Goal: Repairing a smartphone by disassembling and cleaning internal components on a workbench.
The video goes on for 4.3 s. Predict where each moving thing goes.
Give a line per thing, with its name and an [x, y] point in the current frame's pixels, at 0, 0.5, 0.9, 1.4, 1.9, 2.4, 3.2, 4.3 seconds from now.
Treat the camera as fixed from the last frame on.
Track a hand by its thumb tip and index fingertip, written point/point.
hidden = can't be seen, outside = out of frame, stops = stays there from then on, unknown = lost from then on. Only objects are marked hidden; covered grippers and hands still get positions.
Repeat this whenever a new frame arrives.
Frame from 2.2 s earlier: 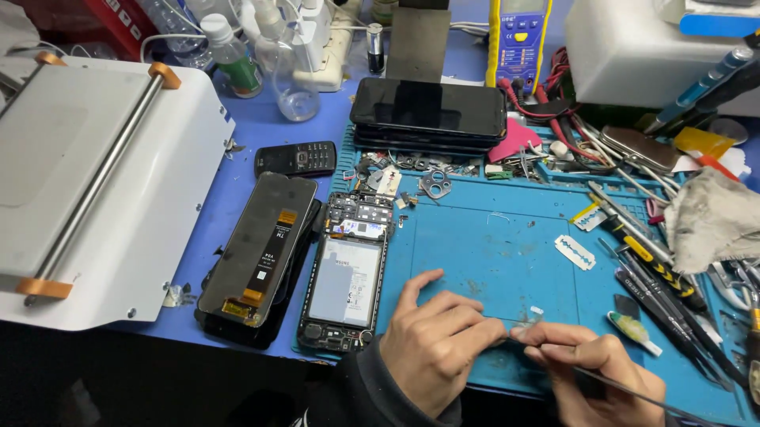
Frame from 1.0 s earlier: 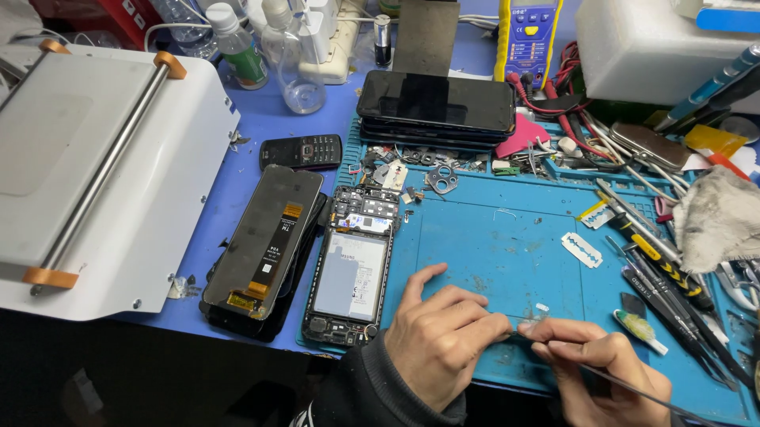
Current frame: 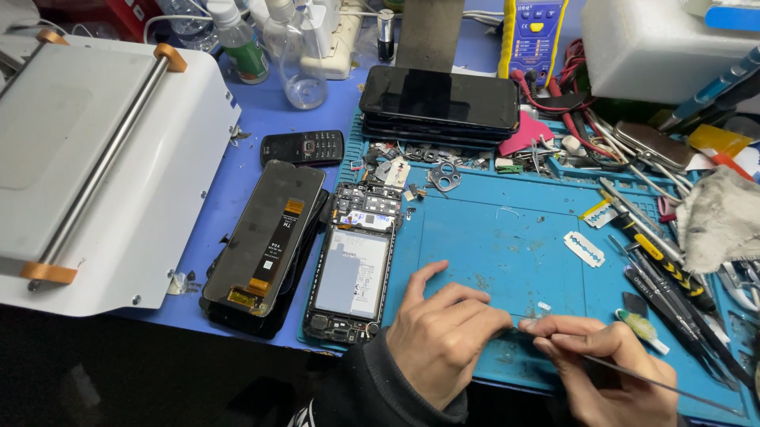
metal scalpel: [627, 372] [613, 377] [604, 388] [619, 385] [630, 382] [631, 382] [637, 366] [611, 384]
left hand: [482, 329]/[501, 321] [489, 331]/[493, 326] [484, 338]/[506, 324] [485, 332]/[500, 328] [492, 336]/[499, 333] [502, 343]/[503, 336] [506, 339]/[502, 331] [498, 330]/[493, 319]
right hand: [546, 341]/[569, 349] [537, 345]/[557, 353] [542, 346]/[555, 352] [540, 347]/[563, 351] [540, 349]/[565, 353] [548, 351]/[570, 357] [564, 354]/[586, 352] [558, 353]/[577, 355]

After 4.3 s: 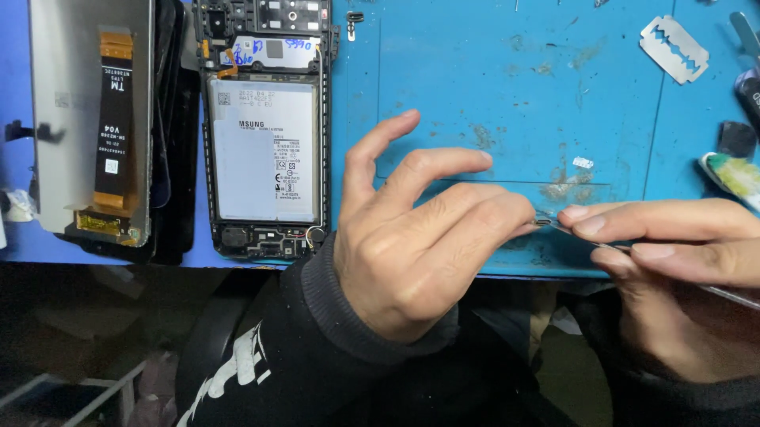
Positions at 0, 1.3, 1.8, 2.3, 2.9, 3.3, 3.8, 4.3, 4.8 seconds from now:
metal scalpel: [701, 286] [710, 282] [711, 283] [718, 285] [711, 283] [696, 271] [703, 242] [757, 248] [737, 244]
small circuit board: [540, 221] [544, 237] [545, 239] [544, 237] [546, 238] [538, 240] hidden hidden hidden
left hand: [526, 228]/[520, 210] [529, 240]/[524, 230] [521, 239]/[526, 231] [520, 243]/[528, 224] [525, 247]/[528, 226] [507, 239]/[530, 219] [507, 239]/[534, 219] [517, 259]/[544, 243] [523, 267]/[530, 252]
right hand: [612, 233]/[648, 239] [610, 242]/[610, 252] [597, 247]/[590, 241] [617, 238]/[626, 259] [605, 232]/[612, 251] [590, 239]/[617, 245] [603, 233]/[664, 207] [622, 228]/[662, 205] [603, 221]/[639, 220]

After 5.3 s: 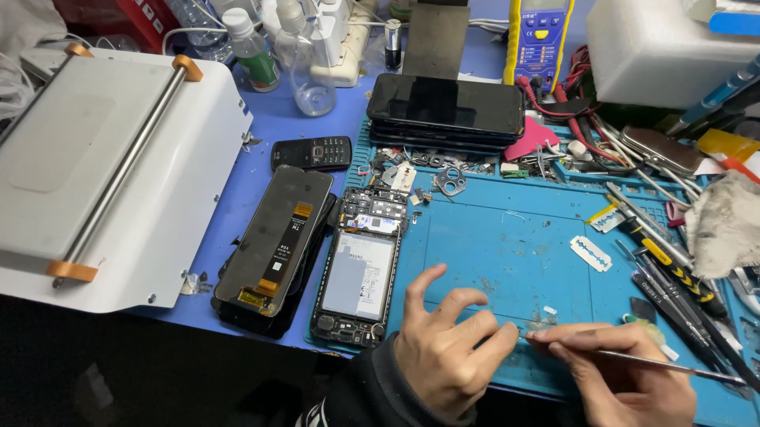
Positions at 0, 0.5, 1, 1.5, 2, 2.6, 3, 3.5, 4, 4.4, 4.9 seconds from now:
metal scalpel: [635, 358] [639, 353] [634, 369] [630, 352] [642, 365] [649, 389] [641, 403] [647, 388] [640, 370] [636, 373] [629, 390]
small circuit board: hidden hidden [518, 333] [508, 331] [509, 314] [510, 320] [515, 318] [509, 332] [507, 334] [501, 327] [501, 329]
left hand: [501, 349]/[510, 328] [500, 345]/[507, 335] [499, 336]/[507, 329] [507, 338]/[505, 331] [515, 335]/[508, 317] [514, 350]/[509, 323] [512, 345]/[528, 302] [510, 350]/[504, 330] [496, 333]/[508, 319] [503, 329]/[501, 314] [492, 334]/[506, 315]
right hand: [562, 341]/[581, 342] [567, 338]/[579, 337] [568, 347]/[575, 345] [561, 349]/[575, 339] [578, 348]/[589, 347] [574, 363]/[587, 361] [564, 376]/[573, 372] [573, 363]/[586, 360] [584, 352]/[607, 343] [570, 339]/[601, 344] [567, 355]/[588, 350]

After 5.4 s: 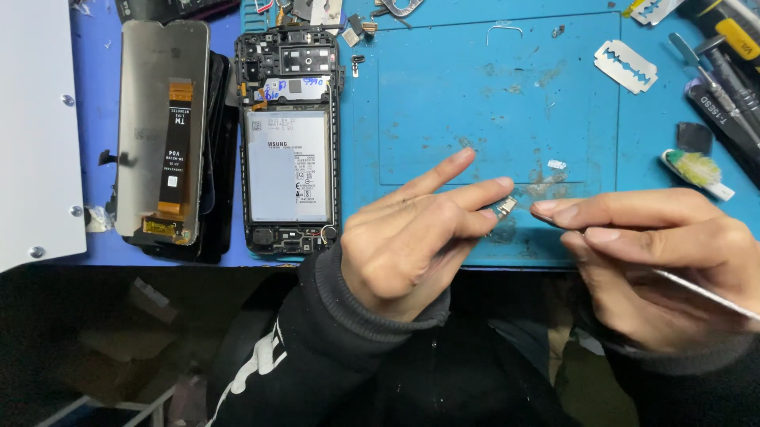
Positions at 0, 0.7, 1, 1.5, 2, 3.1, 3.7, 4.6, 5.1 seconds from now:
metal scalpel: [667, 275] [678, 286] [656, 257] [659, 252] [636, 279] [678, 268] [679, 276] [652, 281] [639, 277]
small circuit board: [499, 211] [503, 212] [506, 218] [503, 215] [502, 215] [516, 243] [516, 251] [500, 230] [497, 224]
left hand: [489, 214]/[485, 207] [481, 219]/[479, 225] [485, 227]/[482, 232] [486, 231]/[478, 235] [478, 224]/[478, 228] [497, 243]/[506, 232] [492, 247]/[500, 237] [491, 239]/[485, 234] [480, 236]/[482, 228]
right hand: [569, 236]/[573, 236] [599, 256]/[579, 231] [585, 223]/[638, 223] [585, 219]/[635, 218] [571, 241]/[609, 240] [571, 232]/[607, 251] [569, 238]/[607, 252] [553, 239]/[607, 245] [547, 233]/[607, 238]

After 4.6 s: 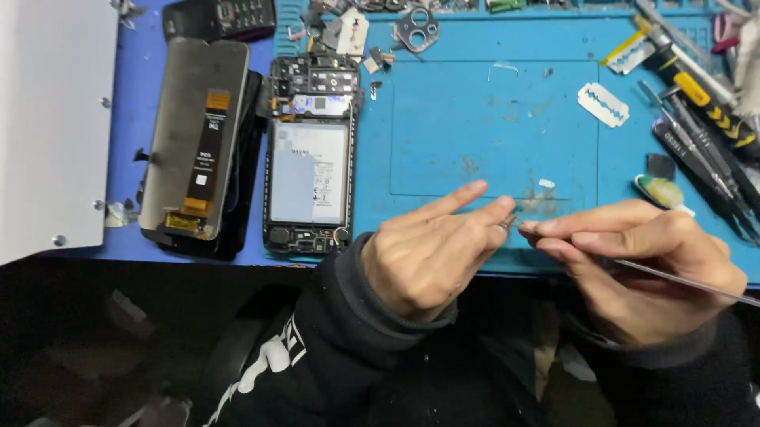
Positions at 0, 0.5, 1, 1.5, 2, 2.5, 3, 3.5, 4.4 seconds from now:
metal scalpel: [641, 268] [620, 255] [624, 249] [613, 273] [623, 268] [629, 258] [607, 258] [599, 242] [726, 231]
small circuit board: [507, 222] [505, 215] [507, 209] [505, 212] [510, 213] [503, 209] [501, 209] [501, 200] [530, 221]
left hand: [498, 231]/[494, 225] [489, 226]/[491, 220] [485, 222]/[490, 214] [490, 229]/[492, 219] [487, 224]/[493, 218] [497, 223]/[492, 221] [494, 219]/[487, 214] [488, 220]/[490, 211] [519, 225]/[528, 211]
right hand: [553, 234]/[601, 237] [548, 229]/[601, 232] [549, 220]/[595, 230] [538, 237]/[588, 242] [549, 228]/[596, 238] [558, 221]/[600, 243] [565, 237]/[592, 266] [566, 241]/[598, 271] [654, 215]/[684, 167]

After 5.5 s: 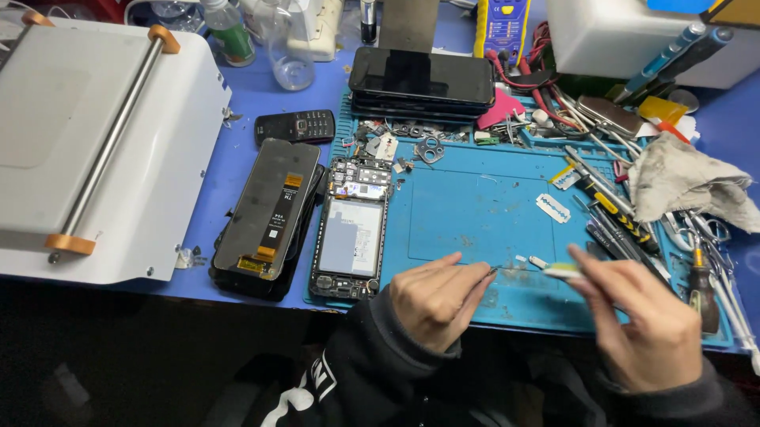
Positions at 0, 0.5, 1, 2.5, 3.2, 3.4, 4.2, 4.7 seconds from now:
small circuit board: [493, 270] [491, 261] [480, 282] [473, 268] [481, 283] [477, 289] [477, 289] [478, 273]
cut-off toothbrush head: [565, 272] [520, 279] [507, 268] [501, 309] [500, 279] [500, 277] [501, 273] [522, 264]
right hand: [582, 276]/[584, 239] [530, 295]/[540, 288] [512, 282]/[528, 287] [513, 309]/[529, 311] [511, 288]/[526, 288] [510, 286]/[526, 287] [509, 283]/[523, 287] [528, 282]/[542, 283]

